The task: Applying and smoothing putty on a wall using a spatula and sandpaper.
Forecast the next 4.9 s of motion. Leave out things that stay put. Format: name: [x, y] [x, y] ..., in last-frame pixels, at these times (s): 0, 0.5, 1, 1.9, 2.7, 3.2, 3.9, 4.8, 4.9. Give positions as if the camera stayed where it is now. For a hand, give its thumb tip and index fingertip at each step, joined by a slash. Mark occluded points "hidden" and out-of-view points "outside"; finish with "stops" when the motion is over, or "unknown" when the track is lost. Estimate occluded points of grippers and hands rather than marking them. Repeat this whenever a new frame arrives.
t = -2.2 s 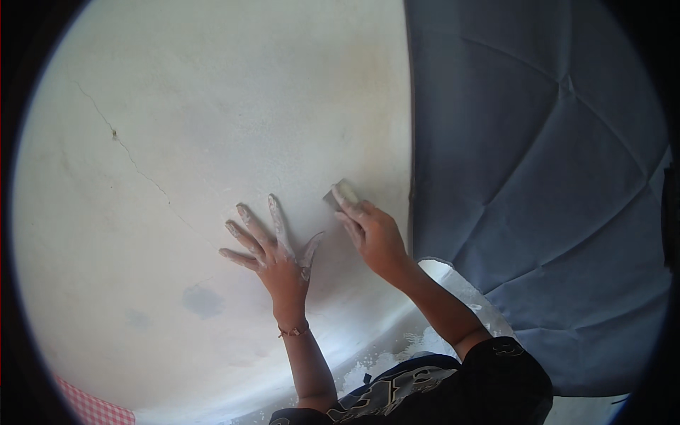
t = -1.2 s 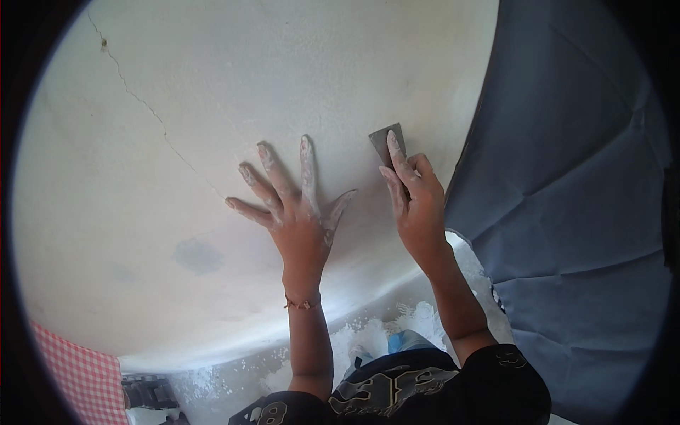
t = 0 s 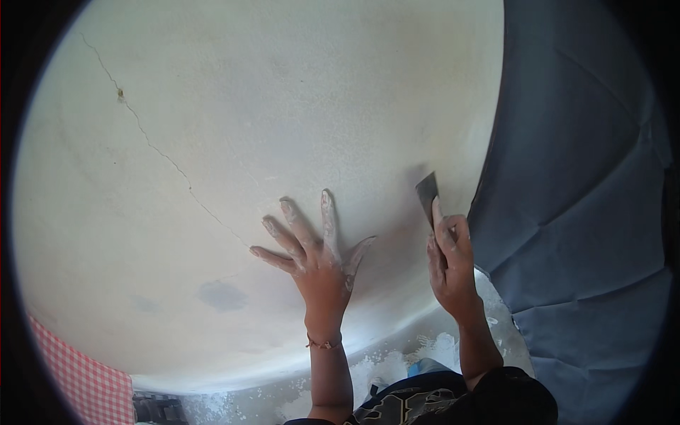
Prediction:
metal putty knife: [431, 206] [372, 191] [369, 204] [372, 231] [348, 218] [353, 216] [367, 205] [371, 229] [374, 206]
right hand: [425, 246]/[422, 211] [380, 230]/[371, 186] [372, 236]/[369, 193] [383, 266]/[381, 228] [370, 263]/[361, 221] [375, 257]/[369, 213] [374, 230]/[373, 189] [380, 252]/[371, 221] [381, 233]/[374, 200]

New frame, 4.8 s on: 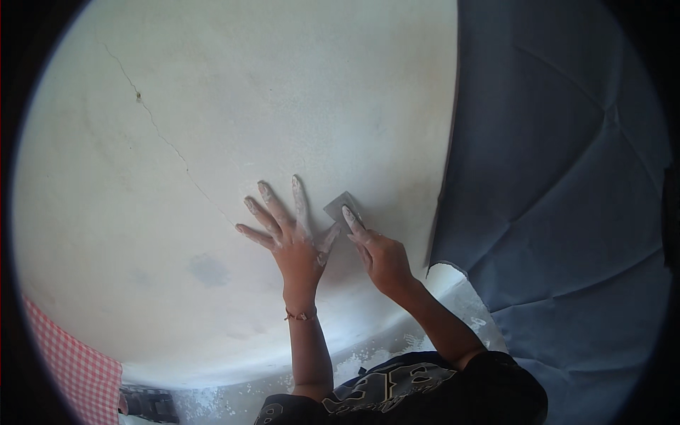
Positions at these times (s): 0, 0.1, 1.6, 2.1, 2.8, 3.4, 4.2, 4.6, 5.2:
metal putty knife: [347, 216] [349, 195] [356, 208] [341, 194] [344, 208] [346, 222] [383, 222] [348, 175] [331, 176]
left hand: [343, 221]/[296, 180] [343, 219]/[295, 178] [346, 224]/[294, 183] [341, 222]/[292, 181] [342, 223]/[295, 179] [344, 224]/[292, 181] [350, 226]/[288, 183] [347, 223]/[295, 182] [352, 232]/[294, 182]
right hand: [355, 238]/[347, 208] [356, 220]/[348, 189] [360, 224]/[352, 195] [344, 219]/[338, 185] [344, 223]/[341, 192] [352, 237]/[345, 209] [382, 234]/[374, 212] [345, 193]/[342, 163] [328, 198]/[324, 161]

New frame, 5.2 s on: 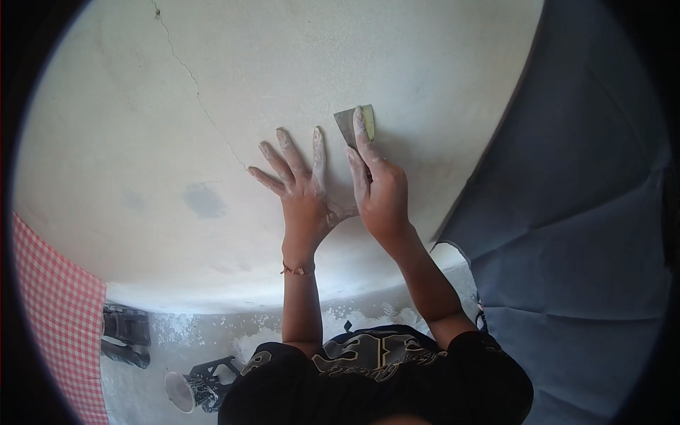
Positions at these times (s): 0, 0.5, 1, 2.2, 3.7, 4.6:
metal putty knife: [359, 135] [360, 152] [365, 153] [353, 153] [334, 160] [374, 127]
left hand: [365, 195]/[318, 132] [351, 189]/[320, 133] [356, 181]/[323, 129] [347, 171]/[322, 125] [335, 175]/[322, 144] [358, 183]/[319, 130]
right hand: [350, 156]/[356, 117] [351, 187]/[358, 150] [363, 195]/[370, 153] [357, 196]/[360, 151] [342, 202]/[350, 156] [374, 158]/[382, 123]

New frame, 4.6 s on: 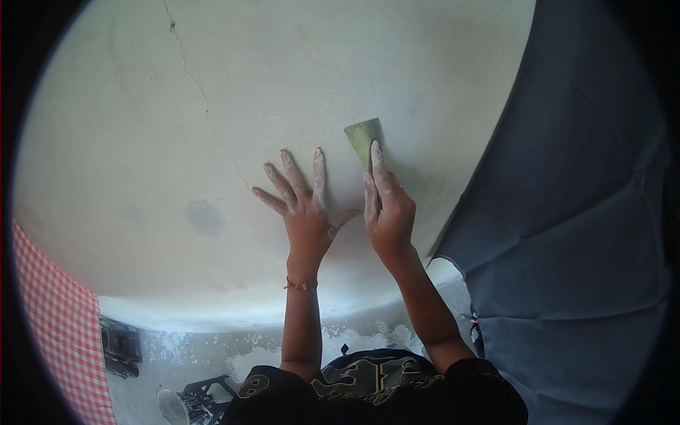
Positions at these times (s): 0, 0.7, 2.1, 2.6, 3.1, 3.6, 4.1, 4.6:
metal putty knife: [369, 151] [361, 183] [365, 170] [357, 173] [357, 160] [341, 169] [341, 170] [355, 177]
left hand: [352, 203]/[318, 153] [352, 199]/[322, 153] [354, 201]/[316, 151] [348, 198]/[318, 148] [347, 198]/[318, 150] [321, 192]/[319, 152] [315, 195]/[320, 153] [336, 194]/[318, 150]
right hand: [368, 180]/[376, 147] [358, 207]/[363, 175] [360, 194]/[366, 160] [354, 195]/[357, 163] [355, 189]/[358, 156] [343, 202]/[344, 161] [344, 204]/[346, 161] [354, 203]/[356, 168]

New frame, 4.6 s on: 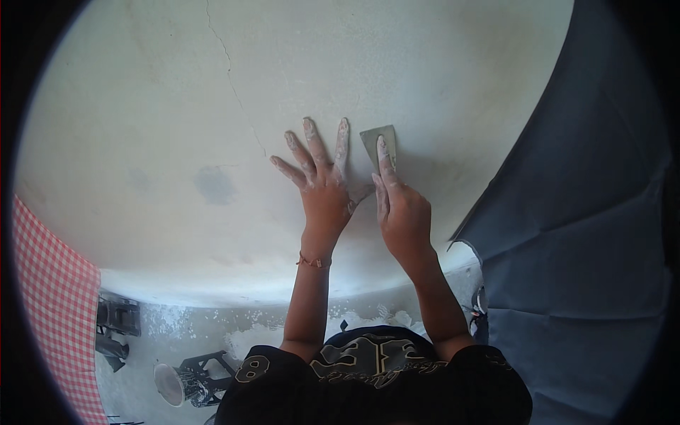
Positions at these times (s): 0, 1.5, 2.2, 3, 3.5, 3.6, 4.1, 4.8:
metal putty knife: [381, 154] [396, 148] [407, 152] [394, 171] [377, 124] [373, 123] [390, 172] [446, 90]
left hand: [357, 171]/[344, 123] [376, 183]/[345, 132] [379, 188]/[344, 131] [379, 184]/[345, 127] [359, 173]/[339, 125] [354, 172]/[336, 126] [371, 179]/[340, 125] [390, 182]/[327, 121]
right hand: [378, 182]/[384, 144] [383, 169]/[393, 136] [393, 172]/[403, 144] [385, 185]/[393, 154] [369, 146]/[378, 108] [365, 149]/[371, 112] [380, 182]/[384, 151] [430, 109]/[445, 78]

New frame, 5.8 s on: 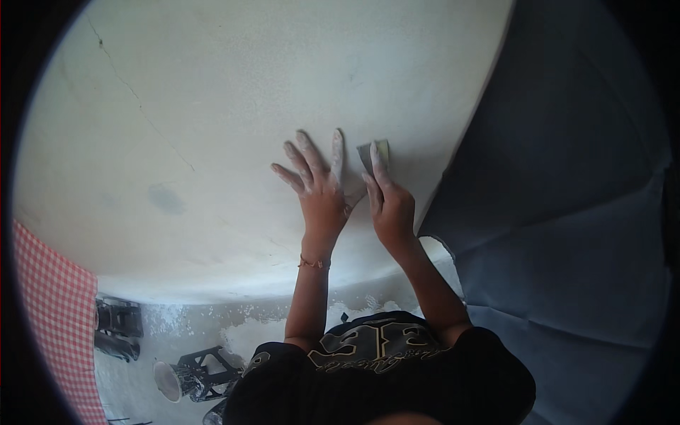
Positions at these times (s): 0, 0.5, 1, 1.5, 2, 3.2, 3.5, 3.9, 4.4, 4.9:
metal putty knife: [376, 163] [414, 146] [437, 116] [458, 70] [441, 103] [481, 315] [464, 362] [494, 375] [531, 299] outside
left hand: [361, 181]/[333, 133] [389, 155]/[337, 88] unknown
right hand: [366, 174]/[373, 144] [400, 156]/[417, 121] [423, 133]/[435, 92] [436, 104]/[455, 61] [429, 133]/[440, 77] [457, 330]/[489, 309] [442, 369]/[472, 362] [468, 378]/[514, 377] [486, 300]/[566, 301] [408, 424]/outside

